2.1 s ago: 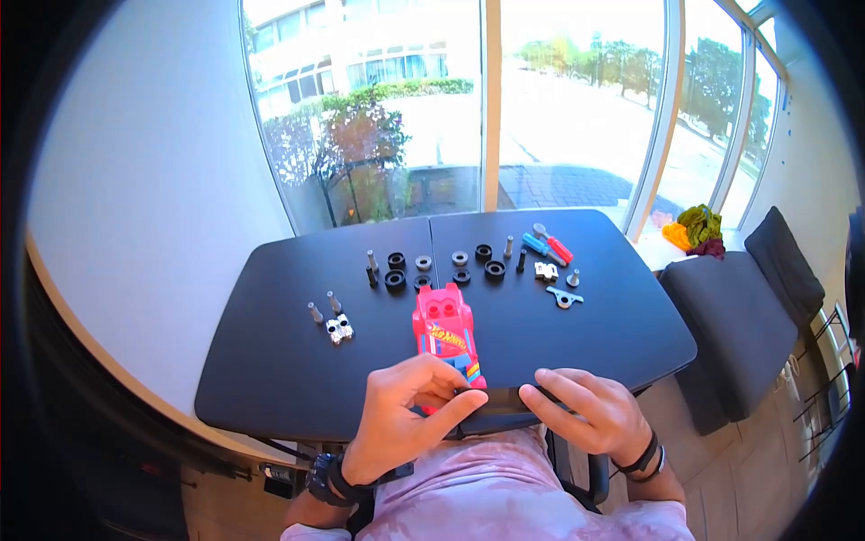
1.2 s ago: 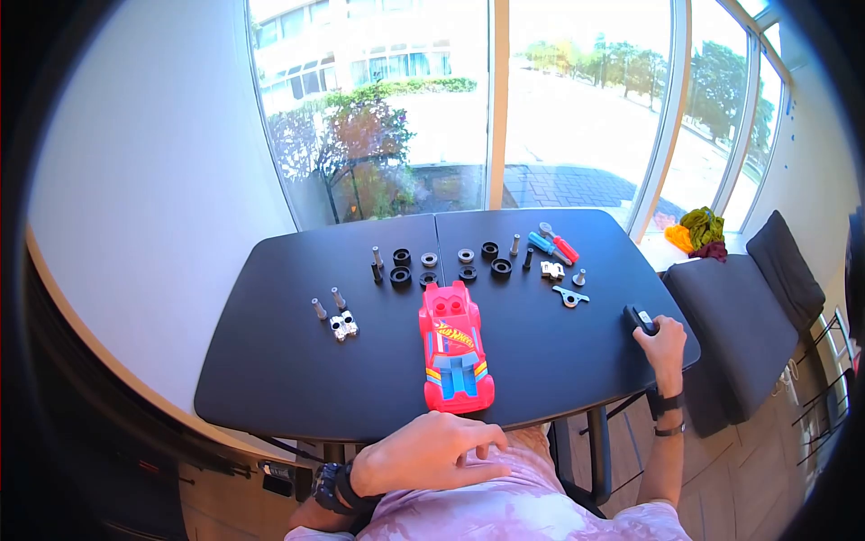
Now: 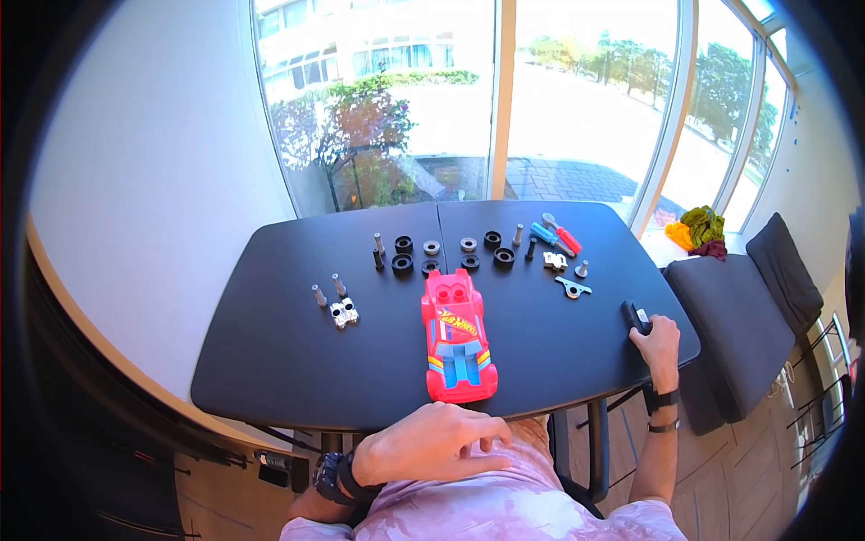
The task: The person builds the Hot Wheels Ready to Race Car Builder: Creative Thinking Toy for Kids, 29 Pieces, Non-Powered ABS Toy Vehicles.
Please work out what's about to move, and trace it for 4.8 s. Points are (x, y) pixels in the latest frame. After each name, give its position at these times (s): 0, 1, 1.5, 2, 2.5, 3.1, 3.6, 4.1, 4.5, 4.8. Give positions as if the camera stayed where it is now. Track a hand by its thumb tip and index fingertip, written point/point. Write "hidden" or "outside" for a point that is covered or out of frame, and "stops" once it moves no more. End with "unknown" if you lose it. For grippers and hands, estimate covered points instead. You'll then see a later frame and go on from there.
red toy car body: (458, 335) (458, 335) (458, 335) (458, 335) (458, 335) (458, 335) (457, 320) (440, 290) (460, 325) (468, 379)
left hand: (508, 467)/(502, 445) (413, 383)/(409, 371) (406, 373)/(401, 363) (408, 371)/(399, 362) (410, 363)/(403, 354) (428, 375)/(418, 364) (446, 361)/(431, 331) (431, 354)/(414, 307) (411, 357)/(417, 313) (411, 356)/(412, 323)

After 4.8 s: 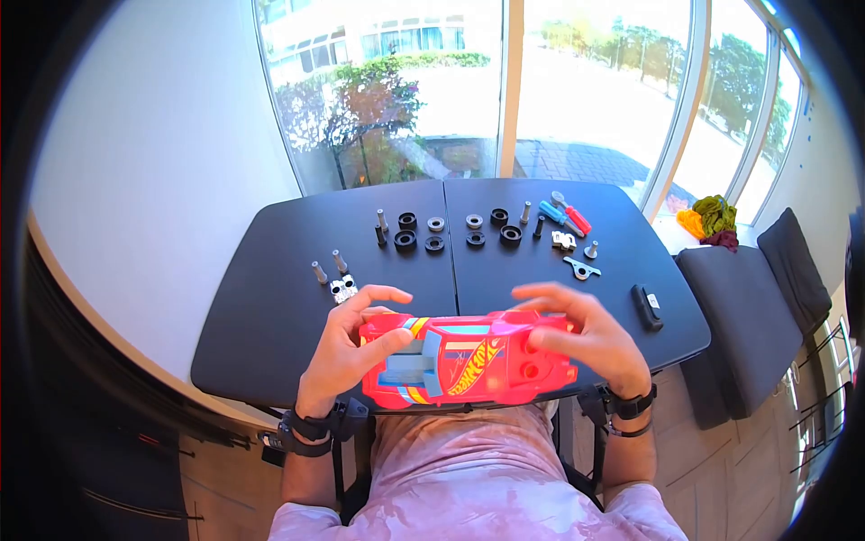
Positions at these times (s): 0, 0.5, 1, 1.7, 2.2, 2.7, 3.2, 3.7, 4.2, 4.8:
red toy car body: (466, 360) (485, 276) (472, 191) (477, 189) (482, 232) (471, 240) (489, 229) (489, 233) (506, 227) (507, 223)
black toy tire: (406, 241) (406, 241) (406, 241) (406, 241) (406, 241) (410, 240) (414, 227) (470, 274) (490, 264) (494, 262)
left hand: (405, 333)/(408, 298) (330, 266)/(356, 262) (357, 239)/(351, 241) (389, 236)/(382, 235) (405, 257)/(395, 227) (411, 250)/(403, 227) (420, 240)/(409, 220) (472, 301)/(465, 252) (466, 319)/(439, 314) (437, 252)/(434, 235)
right hand: (529, 332)/(518, 292) (537, 297)/(511, 285) (524, 213)/(484, 207) (519, 216)/(495, 199) (521, 261)/(500, 238) (511, 261)/(491, 240) (523, 252)/(502, 239) (536, 243)/(498, 241) (545, 244)/(509, 238) (546, 244)/(511, 237)

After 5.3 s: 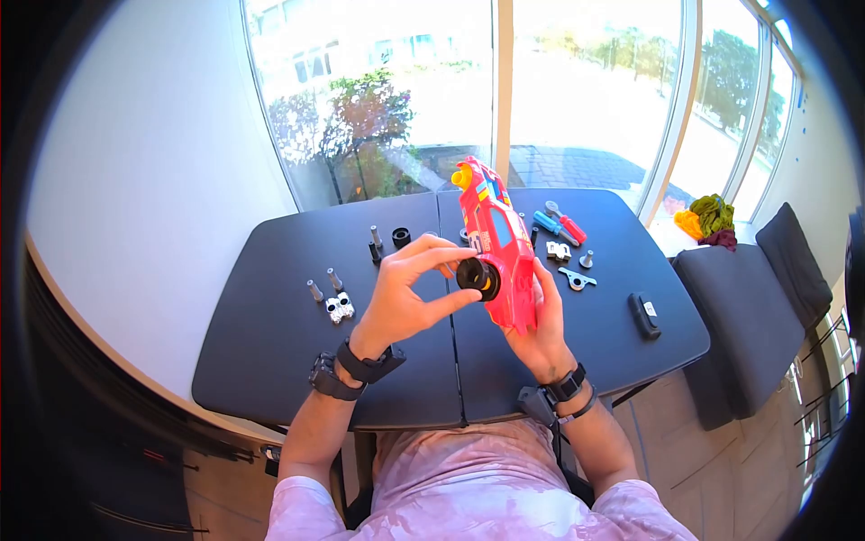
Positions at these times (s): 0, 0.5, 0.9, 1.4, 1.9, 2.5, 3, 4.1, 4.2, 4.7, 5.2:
black plastic bolt: (374, 253) (374, 253) (374, 253) (374, 253) (374, 253) (415, 253) (454, 254) (481, 277) stops
left hand: (471, 296)/(475, 249) (480, 307)/(483, 263) (475, 301)/(482, 264) (477, 308)/(471, 274) (396, 233)/(396, 217) (369, 258)/(374, 254) (439, 248)/(462, 250) (478, 287)/(470, 272) (480, 292)/(474, 271) (479, 289)/(486, 266) (478, 291)/(478, 257)

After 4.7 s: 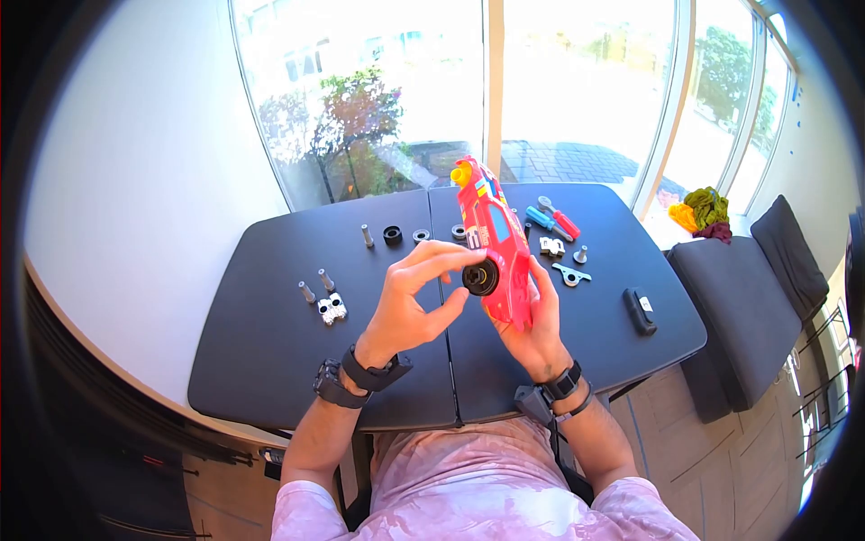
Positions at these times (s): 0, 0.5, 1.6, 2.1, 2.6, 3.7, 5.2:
black toy tire: (480, 276) (478, 278) (479, 278) (482, 277) (484, 275) (473, 292) (478, 293)
black wheel rim: (478, 276) (477, 278) (478, 278) (480, 277) (483, 275) (471, 292) (477, 293)
black plastic bolt: (473, 276) (472, 278) (474, 278) (470, 277) (481, 276) (468, 292) (474, 293)
black toy tire: (392, 235) (392, 235) (392, 235) (392, 235) hidden (424, 178) (441, 177)
left hand: (472, 288)/(479, 265) (471, 290)/(470, 256) (473, 286)/(468, 267) (470, 291)/(473, 266) (414, 251)/(398, 250) (424, 182)/(414, 158) (430, 257)/(423, 245)

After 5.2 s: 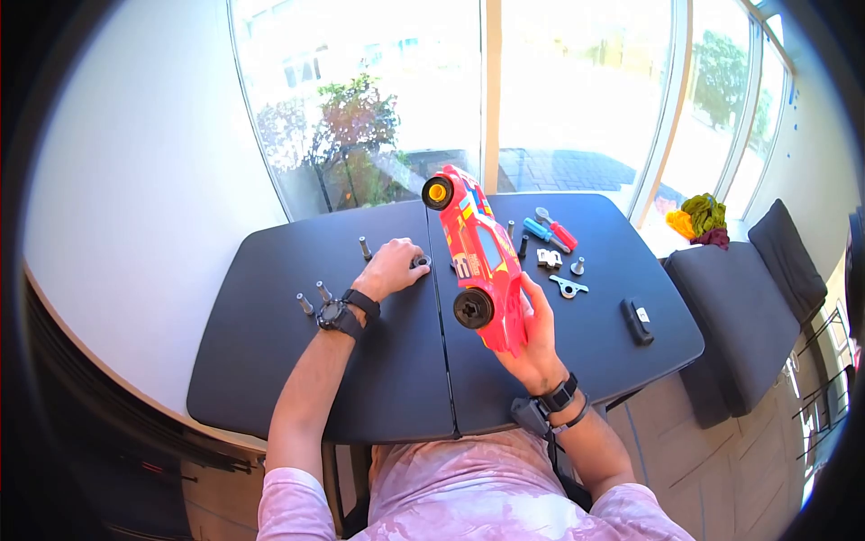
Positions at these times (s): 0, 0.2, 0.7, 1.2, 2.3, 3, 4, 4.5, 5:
gray wheel rim: (420, 261) (418, 228) (431, 186) (435, 192) stops
gray plastic bolt: (365, 248) hidden hidden hidden hidden (374, 197) (436, 187) stops
left hand: (426, 270)/(420, 258) (425, 236)/(420, 217) (433, 202)/(426, 168) (438, 209)/(437, 171) (389, 221)/(390, 216) (390, 201)/(385, 191) (435, 198)/(426, 175) (428, 195)/(418, 158) (430, 204)/(422, 172)

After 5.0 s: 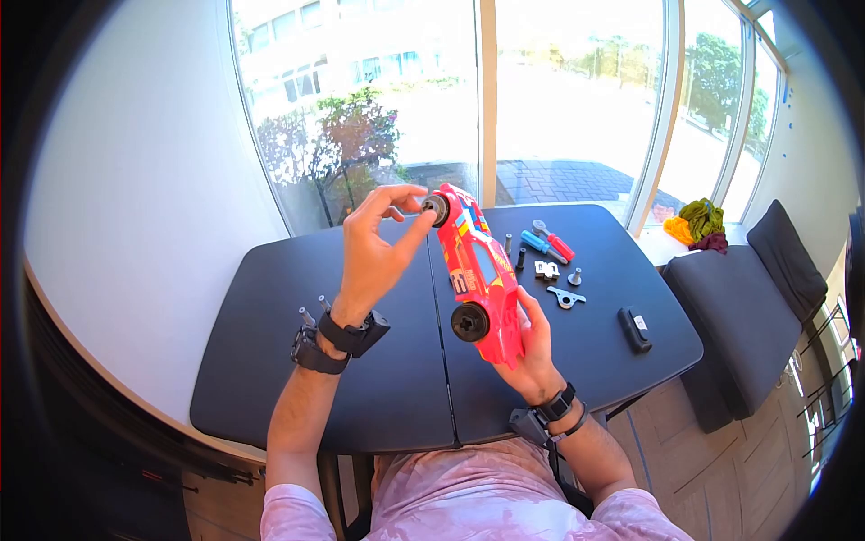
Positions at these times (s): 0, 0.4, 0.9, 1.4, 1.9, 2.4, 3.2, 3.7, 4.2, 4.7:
red toy car body: (478, 270) (479, 270) (477, 272) (477, 272) (477, 272) (480, 269) (456, 282) (376, 296) (369, 295) (367, 295)
black toy tire: (438, 210) (438, 209) (436, 210) (435, 209) (435, 211) (440, 205) (402, 228) hidden hidden hidden
gray plastic bolt: (430, 207) (431, 209) (425, 210) (427, 209) (426, 211) (434, 206) (396, 228) hidden hidden hidden
black toy tire: hidden hidden hidden hidden hidden hidden (492, 269) (492, 269) (490, 272) (433, 282)
left hand: (426, 220)/(419, 190) (430, 220)/(425, 195) (421, 216)/(419, 203) (433, 220)/(426, 200) (427, 222)/(428, 197) (444, 230)/(431, 198) (431, 320)/(429, 284) (333, 301)/(378, 294) (330, 304)/(374, 292) (327, 302)/(369, 288)
right hand: (522, 287)/(482, 282) (522, 286)/(482, 282) (522, 286)/(482, 283) (521, 285)/(483, 283) (521, 286)/(483, 283) (525, 285)/(486, 281) (501, 295)/(482, 280) (455, 321)/(443, 309) (497, 287)/(499, 277) (442, 299)/(437, 259)

